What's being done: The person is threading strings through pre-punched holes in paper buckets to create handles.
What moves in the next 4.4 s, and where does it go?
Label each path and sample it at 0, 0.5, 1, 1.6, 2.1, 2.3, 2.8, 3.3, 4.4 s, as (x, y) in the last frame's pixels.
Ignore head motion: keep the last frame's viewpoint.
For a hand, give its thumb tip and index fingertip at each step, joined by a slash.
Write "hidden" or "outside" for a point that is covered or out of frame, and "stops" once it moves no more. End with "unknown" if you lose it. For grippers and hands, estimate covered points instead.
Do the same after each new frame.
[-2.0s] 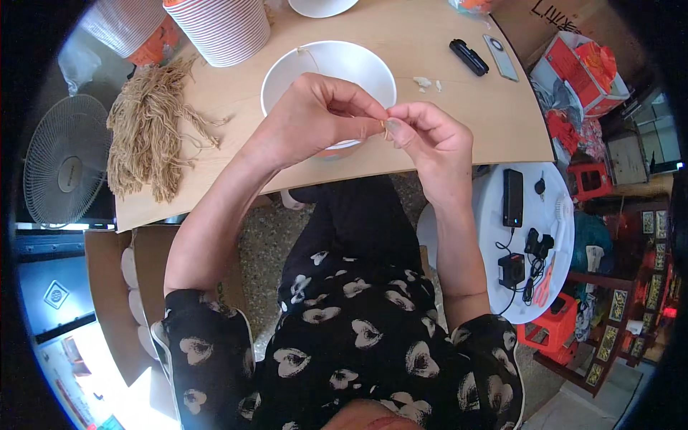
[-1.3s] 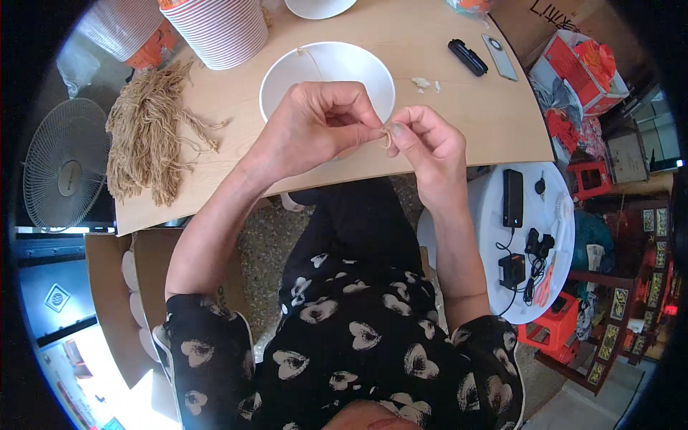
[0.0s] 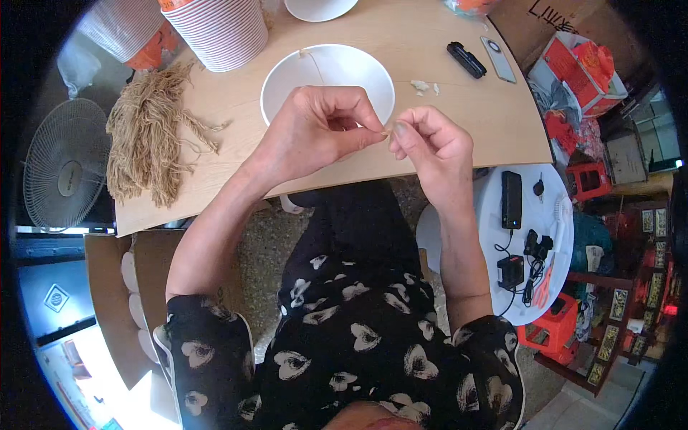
orange Halloween paper bucket: (328, 97) (328, 97) (328, 97) (328, 97) (328, 97) (335, 88) (344, 94) (345, 97) (351, 94)
tan twine string: (388, 133) (386, 132) (392, 130) (387, 122) (391, 121) (395, 131) (388, 120) (389, 134) (397, 117)
left hand: (377, 136)/(374, 136) (376, 137)/(371, 136) (380, 135)/(378, 121) (376, 129)/(381, 124) (377, 126)/(380, 127) (381, 136)/(379, 138) (378, 141)/(378, 144) (387, 132)/(389, 142) (388, 148)/(391, 149)
right hand: (397, 126)/(392, 124) (397, 127)/(392, 126) (407, 122)/(405, 127) (387, 134)/(397, 123) (394, 133)/(397, 127) (401, 140)/(403, 134) (399, 145)/(396, 125) (403, 132)/(402, 132) (410, 131)/(413, 130)

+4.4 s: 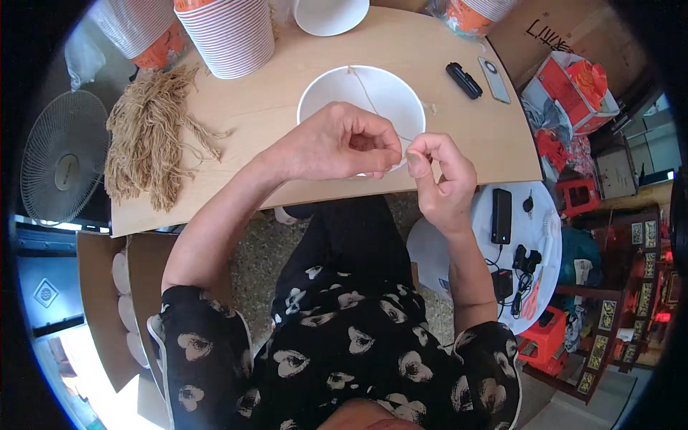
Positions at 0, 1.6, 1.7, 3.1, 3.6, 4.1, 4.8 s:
orange Halloween paper bucket: (361, 114) (336, 120) (331, 116) outside outside stops
tan twine string: (400, 138) (321, 62) (321, 62) hidden hidden hidden hidden
left hand: (390, 166)/(393, 167) (276, 81)/(302, 70) (275, 78)/(297, 70) outside (204, 12)/(169, 6) (305, 22)/(299, 11) (302, 28)/(290, 17)
right hand: (411, 151)/(414, 150) (408, 163)/(411, 63) (416, 166)/(411, 57) outside outside (368, 3)/(376, 3) (370, 4)/(372, 3)

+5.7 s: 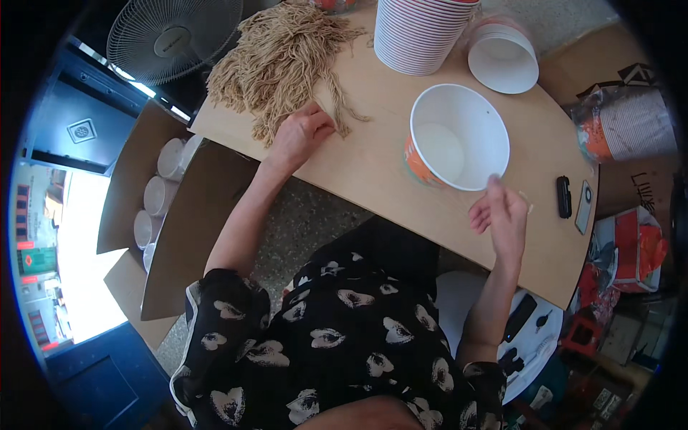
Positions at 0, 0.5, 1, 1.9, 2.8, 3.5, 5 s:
tan twine string: (331, 113) (417, 265) (439, 258) (409, 222) (404, 217) (407, 217) (431, 241)
left hand: (331, 130)/(330, 126) (400, 259)/(403, 255) (418, 204)/(421, 209) (418, 168)/(420, 172) (421, 165)/(425, 165) (425, 164)/(426, 164) (418, 225)/(418, 224)
right hand: (488, 181)/(477, 200) (416, 225)/(399, 203) (461, 246)/(474, 232) (444, 178)/(444, 164) (438, 178)/(443, 164) (438, 179)/(443, 166) (520, 202)/(524, 198)

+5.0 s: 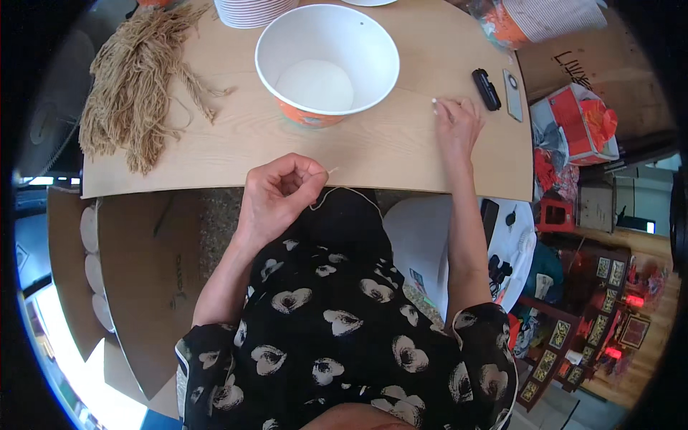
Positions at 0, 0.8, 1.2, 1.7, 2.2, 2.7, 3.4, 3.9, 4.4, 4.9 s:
orange Halloween paper bucket: (326, 67) (326, 67) (326, 67) (326, 67) (320, 62) (323, 61) (326, 57) (337, 61) (340, 58) (349, 53)
tan twine string: (346, 189) (324, 194) (334, 197) (327, 198) (304, 182) (308, 178) (311, 171) (290, 123) (254, 61) (293, 61)
left hand: (322, 179)/(322, 177) (318, 182)/(324, 181) (322, 192)/(326, 186) (318, 185)/(319, 181) (290, 119)/(293, 117) (294, 110)/(296, 111) (299, 107)/(302, 109) (294, 136)/(291, 133) (188, 16)/(186, 2) outside
right hand: (438, 107)/(441, 101) (341, 193)/(335, 165) (334, 180)/(341, 179) (326, 168)/(339, 180) (327, 93)/(319, 81) (324, 92)/(316, 85) (318, 88)/(308, 86) (310, 85)/(310, 87) (311, 67)/(310, 70) (311, 45)/(294, 53)

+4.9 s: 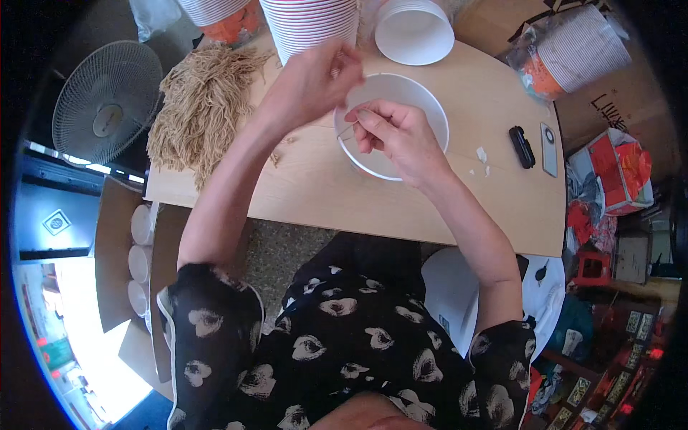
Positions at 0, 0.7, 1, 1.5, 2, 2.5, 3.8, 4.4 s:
orange Halloween paper bucket: (391, 126) (382, 125) (382, 125) (381, 125) (379, 138) (379, 141) stops
tan twine string: (344, 130) (354, 122) (353, 126) (359, 133) (348, 130) (346, 121) (342, 129) (347, 129)
left hand: (360, 69)/(357, 59) (351, 137)/(356, 140) (349, 137)/(356, 139) (356, 149)/(365, 151) (336, 137)/(346, 136) (336, 138)/(340, 128) stops
right hand: (359, 117)/(345, 122) (379, 116)/(367, 128) (369, 144)/(367, 151) (371, 130)/(372, 130) (363, 129)/(363, 129) (355, 118)/(349, 117) (363, 126)/(363, 118) (351, 138)/(350, 136)

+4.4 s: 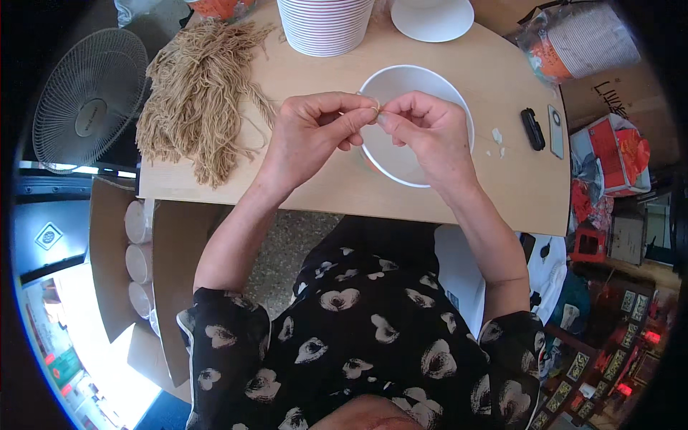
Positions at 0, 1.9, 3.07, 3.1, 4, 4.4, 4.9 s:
orange Halloween paper bucket: (414, 126) (413, 122) (430, 130) (431, 130) (398, 167) (397, 164) (389, 155)
tan twine string: (378, 109) (374, 112) (390, 123) (391, 121) (388, 105) (388, 103) (387, 100)
left hand: (367, 112)/(373, 106) (365, 112)/(369, 109) (382, 124)/(380, 108) (381, 124)/(380, 108) (372, 111)/(375, 105) (380, 109)/(382, 107) (377, 97)/(385, 96)
right hand: (382, 118)/(380, 116) (396, 107)/(384, 96) (409, 119)/(408, 123) (417, 118)/(415, 124) (404, 115)/(402, 95) (405, 100)/(396, 93) (404, 87)/(401, 92)

